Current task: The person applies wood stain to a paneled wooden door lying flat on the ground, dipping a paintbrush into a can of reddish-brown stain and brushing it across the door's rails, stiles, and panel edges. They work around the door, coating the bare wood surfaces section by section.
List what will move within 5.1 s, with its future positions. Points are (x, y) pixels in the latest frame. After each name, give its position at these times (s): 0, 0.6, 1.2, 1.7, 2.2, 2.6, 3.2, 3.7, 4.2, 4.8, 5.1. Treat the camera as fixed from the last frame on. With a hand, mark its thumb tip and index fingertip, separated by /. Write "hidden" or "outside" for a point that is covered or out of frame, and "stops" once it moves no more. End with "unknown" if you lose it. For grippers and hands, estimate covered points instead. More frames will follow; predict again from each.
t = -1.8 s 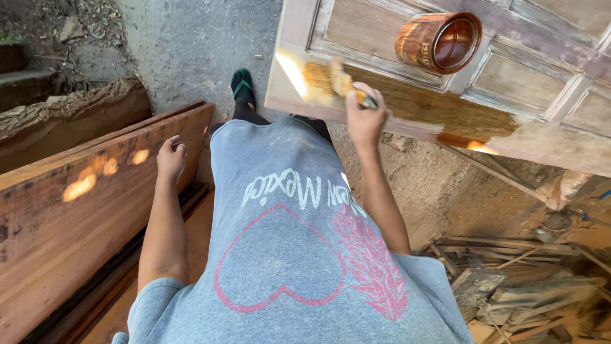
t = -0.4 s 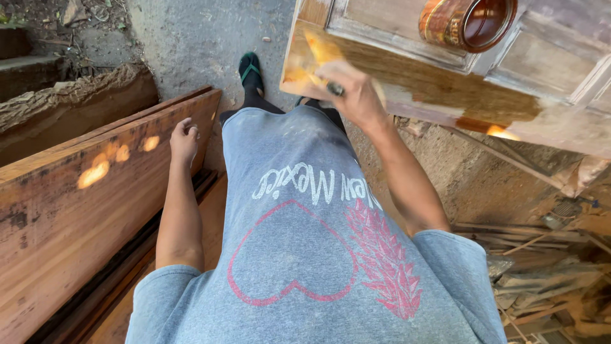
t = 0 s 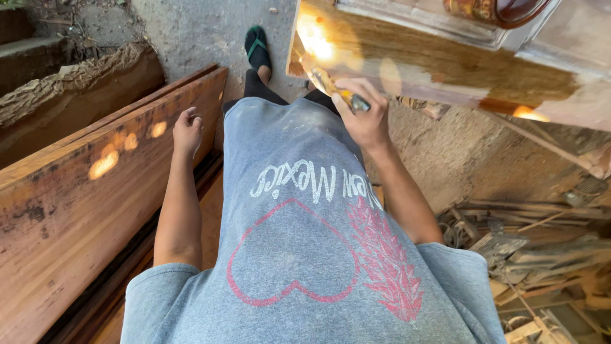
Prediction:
paintbrush with yellow handle: (334, 88) (315, 94) (400, 113) (441, 122) (384, 119) (400, 122) (422, 115) (468, 118) (484, 106) (581, 14) outside
left hand: (198, 116)/(194, 106) (181, 96)/(179, 85) (193, 96)/(192, 84) (200, 80)/(201, 70) (207, 90)/(206, 80) (211, 86)/(210, 75) (209, 93)/(203, 79) (217, 98)/(213, 86) (223, 96)/(220, 85) (241, 105)/(231, 112) (248, 124)/(240, 131)
right hand: (333, 98)/(336, 88) (318, 105)/(326, 98) (400, 111)/(406, 111) (442, 121)/(447, 122) (379, 124)/(388, 122) (404, 128)/(411, 128) (428, 119)/(431, 119) (467, 118)/(470, 117) (484, 106)/(487, 105) (588, 6)/(588, 13) outside

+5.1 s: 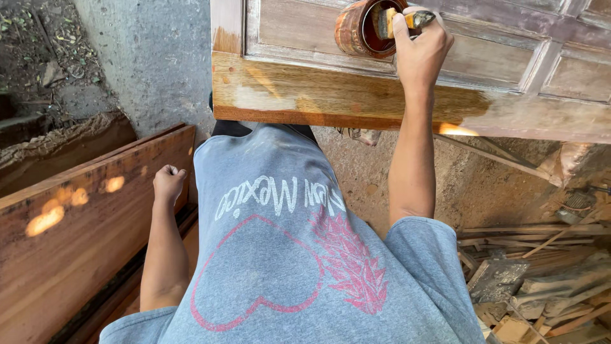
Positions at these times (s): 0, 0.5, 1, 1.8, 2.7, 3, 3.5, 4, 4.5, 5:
paintbrush with yellow handle: (403, 22) (399, 21) (404, 52) (360, 121) (289, 143) (324, 130) (320, 111) (387, 121) (330, 111) (356, 136)
left hand: (186, 168)/(177, 176) (180, 165)/(172, 174) (162, 166)/(153, 174) (144, 164)/(132, 170) (124, 157)/(113, 161) (129, 159)/(116, 163) (110, 146)/(97, 150) (107, 140)/(95, 145) (219, 146)/(217, 140) (264, 136)/(266, 132)
right hand: (398, 17)/(405, 17) (396, 17)/(402, 15) (413, 40)/(413, 45) (365, 119)/(368, 115) (289, 149)/(293, 144) (325, 132)/(330, 127) (320, 112)/(326, 107) (390, 124)/(392, 120) (331, 119)/(338, 115) (353, 139)/(356, 139)

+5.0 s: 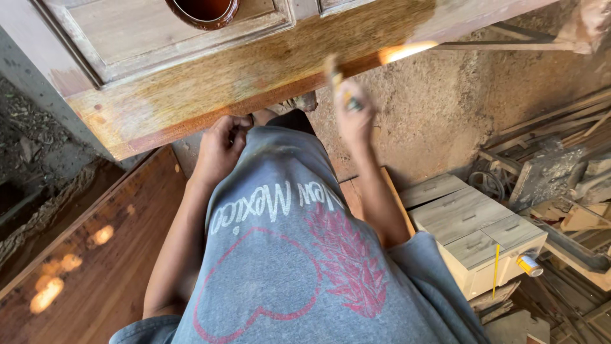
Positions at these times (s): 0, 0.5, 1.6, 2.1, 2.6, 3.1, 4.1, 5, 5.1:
paintbrush with yellow handle: (342, 86) (345, 83) outside (395, 15) outside (394, 16) (286, 80) outside outside
left hand: (245, 130)/(245, 124) (240, 119)/(241, 113) (287, 119)/(286, 115) (280, 132)/(275, 126) (216, 92)/(204, 82) outside outside outside outside
right hand: (340, 91)/(343, 90) (348, 87)/(352, 80) outside (399, 11)/(396, 5) outside (407, 14)/(408, 2) (296, 77)/(299, 67) outside outside

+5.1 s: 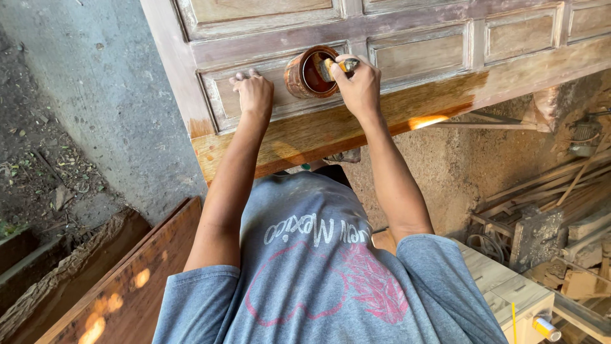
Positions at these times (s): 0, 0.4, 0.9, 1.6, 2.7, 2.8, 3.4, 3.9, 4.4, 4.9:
paintbrush with yellow handle: (336, 67) (345, 69) (322, 86) (360, 132) (482, 185) (492, 168) (516, 87) (461, 98) (461, 90) (465, 91)
left hand: (254, 86)/(252, 67) (251, 88)/(248, 80) (223, 88)/(217, 65) (196, 170)/(194, 172) (384, 134)/(376, 129) (379, 133)/(372, 129) (361, 150)/(350, 148) (367, 170)/(358, 169) (392, 135)/(387, 151) (397, 130)/(392, 150)
right hand: (334, 65)/(338, 60) (349, 63)/(351, 64) (329, 76)/(327, 87) (379, 131)/(371, 129) (493, 192)/(490, 188) (503, 172)/(500, 169) (518, 85)/(518, 82) (463, 103)/(467, 98) (464, 90)/(468, 85) (465, 95)/(467, 91)

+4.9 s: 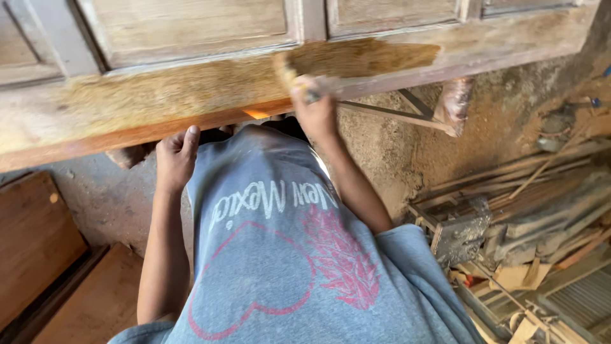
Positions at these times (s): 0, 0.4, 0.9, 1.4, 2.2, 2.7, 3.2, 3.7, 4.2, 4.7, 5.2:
paintbrush with yellow handle: (296, 80) (440, 58) (468, 46) (491, 49) (474, 87) (491, 69) (477, 64) (428, 93) (323, 117) (225, 139) (389, 80)
left hand: (195, 128)/(193, 154) (209, 123)/(204, 151) (252, 127)/(244, 152) (213, 152)/(216, 171) (218, 144)/(211, 162) (211, 154)/(207, 175) (208, 166)/(204, 184) (204, 153)/(199, 171) (198, 150)/(194, 170) (185, 154)/(183, 172) (182, 145)/(182, 163)
right hand: (297, 87)/(299, 81) (439, 50)/(440, 47) (474, 38)/(475, 33) (494, 32)/(490, 37) (477, 86)/(478, 83) (490, 62)/(488, 59) (481, 57)/(483, 53) (428, 86)/(428, 83) (324, 118)/(326, 116) (226, 146)/(226, 137) (389, 67)/(391, 65)

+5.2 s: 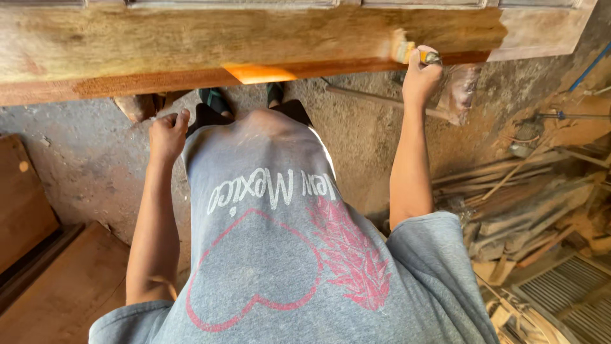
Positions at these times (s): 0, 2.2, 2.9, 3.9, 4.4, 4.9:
paintbrush with yellow handle: (414, 54) (537, 35) (500, 70) (413, 34) (216, 42) outside
left hand: (188, 105)/(185, 127) (230, 128)/(222, 146) (236, 115)/(228, 133) (215, 158)/(222, 173) (141, 223)/(161, 231) (96, 229)/(119, 233)
right hand: (417, 39)/(418, 38) (542, 19)/(555, 21) (506, 66)/(509, 59) (412, 26)/(414, 23) (207, 37)/(210, 30) outside

